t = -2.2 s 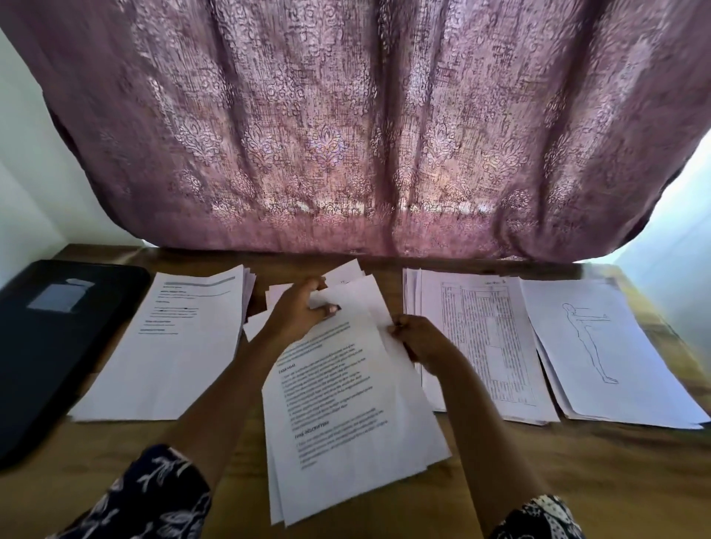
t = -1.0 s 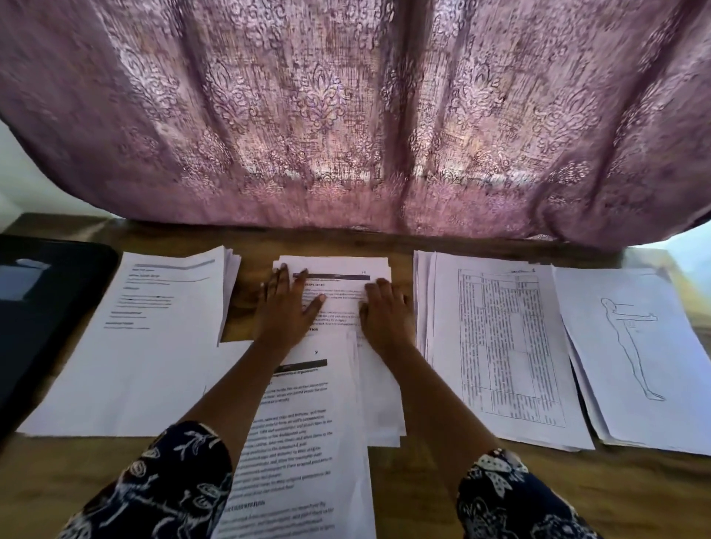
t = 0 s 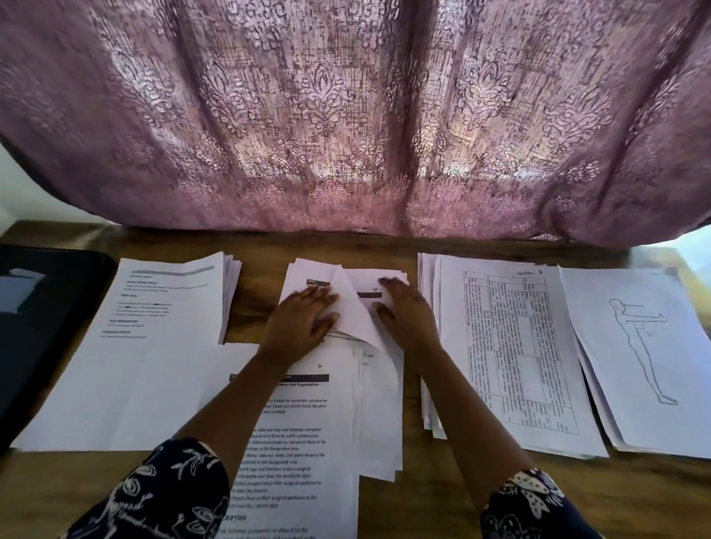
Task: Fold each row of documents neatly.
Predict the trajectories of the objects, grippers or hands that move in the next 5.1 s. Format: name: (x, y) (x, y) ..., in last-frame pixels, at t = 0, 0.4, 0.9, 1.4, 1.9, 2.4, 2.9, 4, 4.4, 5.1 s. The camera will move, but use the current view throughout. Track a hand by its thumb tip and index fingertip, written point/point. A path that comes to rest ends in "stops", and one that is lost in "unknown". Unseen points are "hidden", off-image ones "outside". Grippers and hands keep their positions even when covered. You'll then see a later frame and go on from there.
right hand: (374, 301)/(380, 277) (371, 295)/(387, 267) (361, 313)/(358, 299) (378, 305)/(391, 274) (373, 313)/(369, 296) (377, 304)/(395, 278) (371, 314)/(370, 292) (386, 313)/(400, 281) (354, 332)/(362, 290) (375, 309)/(385, 277)

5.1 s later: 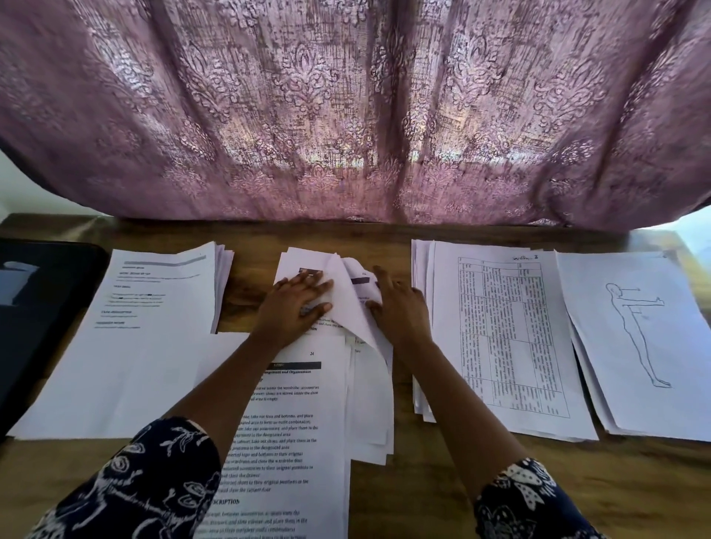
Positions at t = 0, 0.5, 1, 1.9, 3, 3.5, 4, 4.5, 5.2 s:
bundle of printed text pages: (276, 445) (276, 445) (276, 445) (277, 453) (274, 460) (274, 456) (286, 429) stops
stack of pages with dark headers: (339, 328) (335, 326) (338, 328) (323, 336) (323, 336) (323, 336) (338, 314) stops
left hand: (329, 299)/(330, 278) (308, 282)/(305, 250) (309, 281)/(308, 253) (297, 340)/(294, 315) (241, 335)/(259, 354) (289, 344)/(294, 320) (331, 297)/(321, 281) (315, 261)/(335, 272) (337, 281)/(335, 261)
right hand: (367, 297)/(378, 265) (381, 281)/(390, 274) (384, 288)/(391, 274) (331, 371)/(342, 324) (330, 371)/(341, 324) (354, 329)/(361, 297) (361, 298)/(365, 257) (362, 286)/(375, 246) (361, 290)/(359, 266)

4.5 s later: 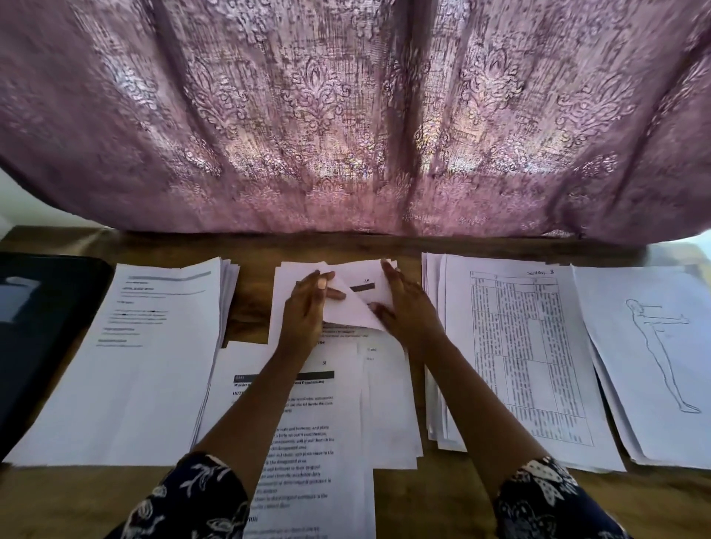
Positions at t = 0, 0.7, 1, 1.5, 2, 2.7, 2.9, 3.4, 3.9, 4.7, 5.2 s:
bundle of printed text pages: (295, 458) (295, 458) (295, 458) (295, 458) (295, 458) (295, 458) (295, 458) (295, 458) (295, 469) (309, 505) (351, 413)
stack of pages with dark headers: (347, 336) (348, 337) (346, 334) (345, 333) (339, 333) (347, 336) (354, 331) (363, 326) (386, 280) stops
single printed sheet: hidden hidden hidden hidden hidden (374, 304) (378, 292) (469, 256) (467, 294) (423, 313) (386, 330)
left hand: (323, 278)/(343, 289) (345, 297)/(343, 276) (342, 296)/(343, 277) (346, 295)/(339, 268) (339, 285)/(328, 261) (343, 293)/(339, 272) (353, 267)/(338, 275) (371, 230)/(359, 226) (355, 374)/(349, 322) (327, 367)/(327, 344) (340, 290)/(334, 275)
right hand: (372, 302)/(385, 261) (371, 307)/(368, 282) (376, 303)/(382, 269) (378, 298)/(384, 271) (348, 335)/(352, 293) (376, 304)/(400, 279) (390, 292)/(393, 284) (503, 197)/(499, 190) (470, 198)/(462, 180) (454, 223)/(448, 223) (389, 332)/(379, 329)

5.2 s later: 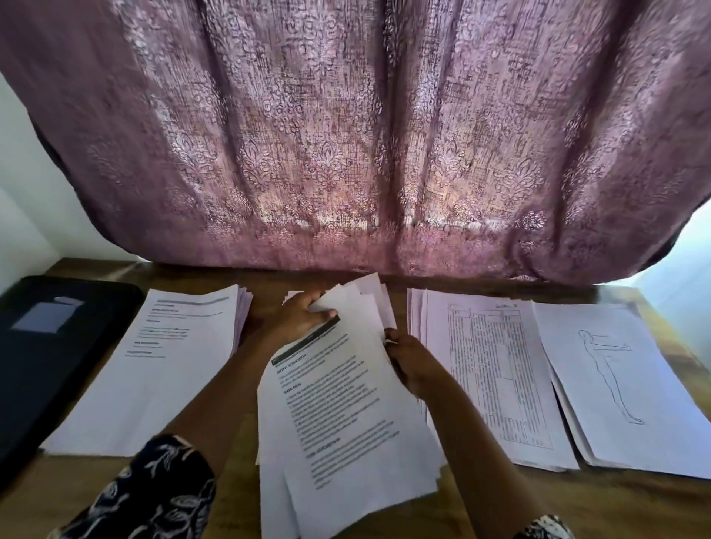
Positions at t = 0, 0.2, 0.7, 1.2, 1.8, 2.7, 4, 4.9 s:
bundle of printed text pages: (344, 411) (333, 418) (300, 471) (303, 459) (303, 459) (303, 459) (302, 480) (318, 460)
stack of pages with dark headers: (375, 300) (375, 300) (375, 300) (351, 345) (348, 337) (352, 331) (350, 339) (350, 339)
single printed sheet: hidden hidden hidden hidden hidden (395, 326) (427, 363) hidden
left hand: (338, 309)/(334, 299) (332, 322)/(330, 301) (326, 375)/(327, 352) (350, 327)/(342, 310) (344, 321)/(333, 300) (347, 318)/(319, 280) (335, 389)/(330, 358) (333, 359)/(337, 336)
right hand: (378, 345)/(369, 345) (377, 335)/(370, 346) (363, 361)/(365, 360) (363, 313)/(371, 286) (358, 329)/(353, 315) (408, 283)/(408, 278) (444, 295)/(444, 294) (366, 377)/(360, 387)

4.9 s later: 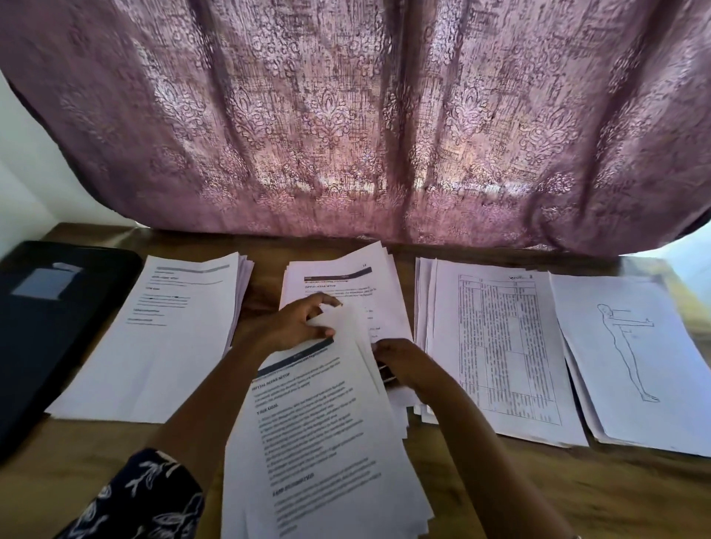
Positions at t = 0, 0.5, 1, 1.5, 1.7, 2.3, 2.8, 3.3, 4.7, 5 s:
stack of pages with dark headers: (361, 309) (357, 301) (354, 293) (351, 286) (348, 287) (352, 289) (353, 297) (355, 301) (358, 305) (358, 312)
left hand: (336, 330)/(340, 307) (351, 285)/(345, 275) (344, 290)/(340, 274) (342, 275)/(338, 268) (341, 275)/(326, 262) (341, 277)/(338, 266) (345, 289)/(336, 268) (335, 284)/(334, 268) (351, 292)/(343, 262) (350, 296)/(338, 260)
right hand: (370, 349)/(363, 359) (376, 273)/(383, 257) (374, 283)/(376, 269) (371, 286)/(373, 260) (359, 307)/(358, 300) (370, 281)/(384, 263) (386, 288)/(388, 271) (376, 292)/(393, 278) (374, 301)/(383, 287) (411, 252)/(408, 251)

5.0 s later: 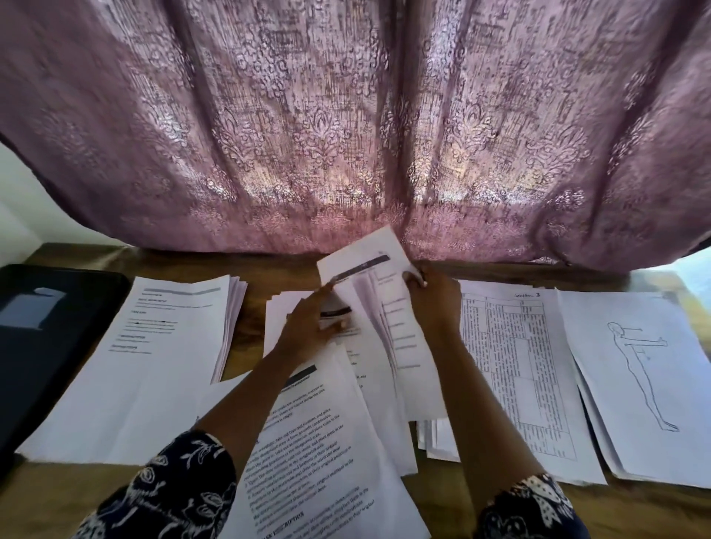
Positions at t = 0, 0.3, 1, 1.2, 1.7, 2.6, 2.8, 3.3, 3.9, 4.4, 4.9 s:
bundle of printed text pages: (306, 453) (306, 453) (307, 482) (308, 478) (310, 483) (333, 473) (325, 475) (320, 460) (319, 460) (294, 489) (304, 466)
stack of pages with dark headers: (358, 350) (356, 353) (332, 358) stops
single printed sheet: (398, 317) (441, 293) (432, 353) (437, 353) (437, 348) hidden hidden hidden hidden hidden hidden
single printed sheet: hidden hidden hidden hidden hidden (348, 326) (348, 349) (353, 349) (382, 388) hidden hidden
left hand: (349, 319)/(336, 281) (352, 320)/(336, 292) (325, 393)/(298, 342) (319, 382)/(297, 336) (312, 393)/(300, 351) (323, 369)/(311, 338) (313, 374)/(296, 357) (302, 365)/(291, 347) (299, 357)/(297, 316) (310, 361)/(306, 339) (295, 355)/(292, 353)
right hand: (412, 273)/(409, 272) (458, 203)/(447, 200) (440, 269)/(439, 271) (445, 270)/(448, 271) (452, 269)/(452, 269) (371, 363)/(363, 368) (359, 327)/(358, 304) (367, 312)/(367, 284) (362, 351)/(377, 362) (342, 389)/(331, 394) (360, 315)/(369, 283)

